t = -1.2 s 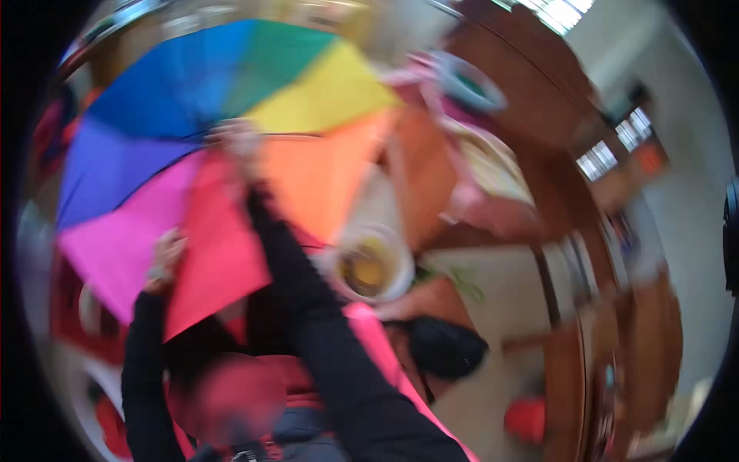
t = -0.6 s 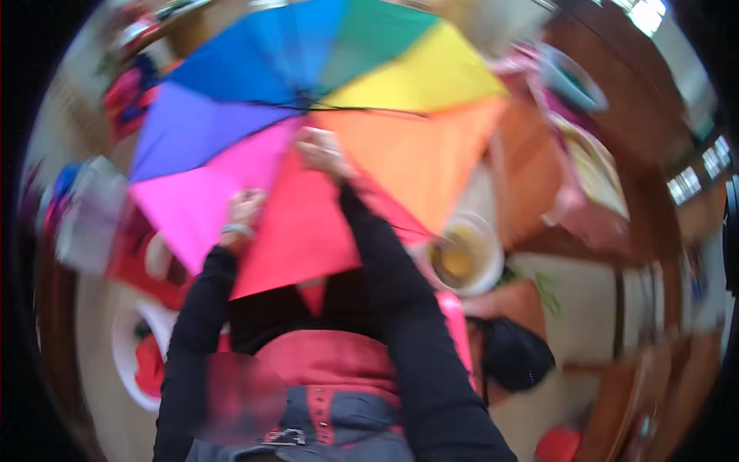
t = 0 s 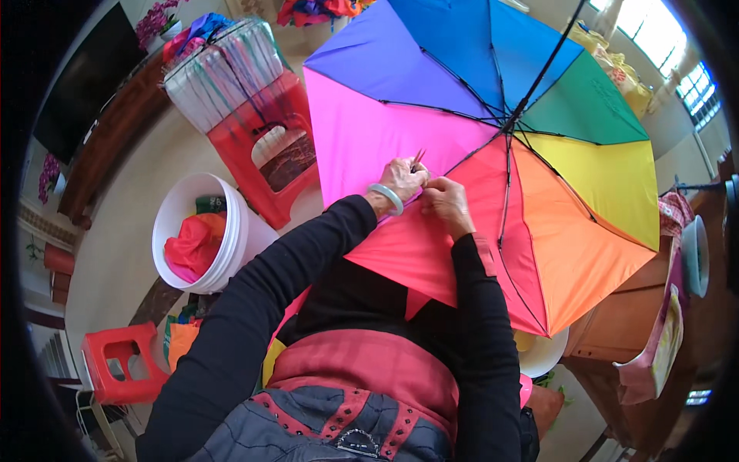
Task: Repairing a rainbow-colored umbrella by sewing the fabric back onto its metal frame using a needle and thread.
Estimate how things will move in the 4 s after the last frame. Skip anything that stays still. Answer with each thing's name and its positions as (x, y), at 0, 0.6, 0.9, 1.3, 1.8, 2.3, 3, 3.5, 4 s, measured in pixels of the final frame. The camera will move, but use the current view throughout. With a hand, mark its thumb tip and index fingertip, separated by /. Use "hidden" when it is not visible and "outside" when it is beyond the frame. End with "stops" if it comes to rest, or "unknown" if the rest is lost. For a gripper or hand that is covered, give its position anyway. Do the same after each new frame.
rainbow umbrella: (506, 132) (499, 135) (489, 134) (497, 129) (505, 135) (494, 130) (496, 134) stops
small thread snips: (417, 161) (416, 172) (420, 171) (428, 169) (437, 167) hidden hidden hidden (420, 193)
left hand: (424, 173)/(421, 177) (419, 180)/(414, 183) (401, 182)/(396, 180) (407, 174)/(400, 173) (436, 184)/(435, 183) (426, 182)/(422, 181) (409, 197)/(410, 194) (414, 203)/(417, 195) (407, 205)/(401, 195)
right hand: (424, 190)/(422, 187) (549, 164)/(547, 156) (533, 158)/(526, 153) (566, 146)/(564, 139) (449, 202)/(447, 199) (435, 193)/(432, 189) (435, 194)/(438, 196) (430, 193)/(434, 195) (703, 186)/(698, 180)

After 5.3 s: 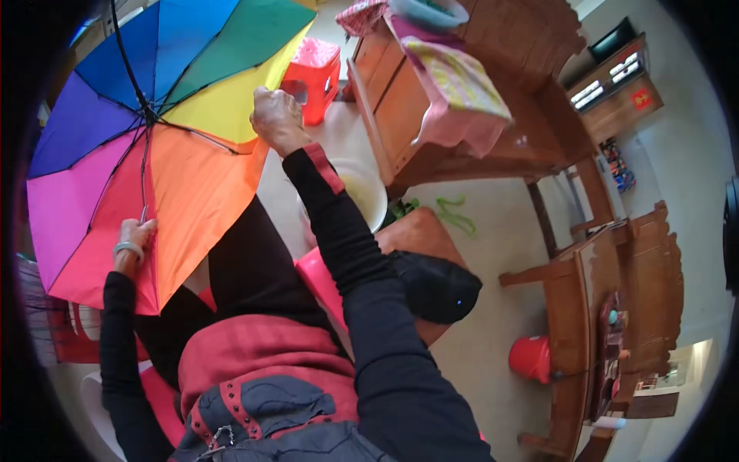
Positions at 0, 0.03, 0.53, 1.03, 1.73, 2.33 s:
rainbow umbrella: (151, 122) (155, 119) (139, 122) (142, 121) (137, 139) (136, 138)
small thread snips: (144, 216) (148, 212) (147, 222) (148, 229) (168, 236) (161, 240)
left hand: (150, 230)/(147, 240) (154, 226)/(150, 236) (151, 231)/(142, 234) (144, 236)/(141, 238) (163, 240)/(162, 246) (165, 249)/(165, 254)
right hand: (256, 109)/(262, 105) (256, 110)/(262, 107) (228, 127)/(226, 126) (256, 151)/(256, 152) (139, 104)/(135, 102) (182, 163)/(180, 168)

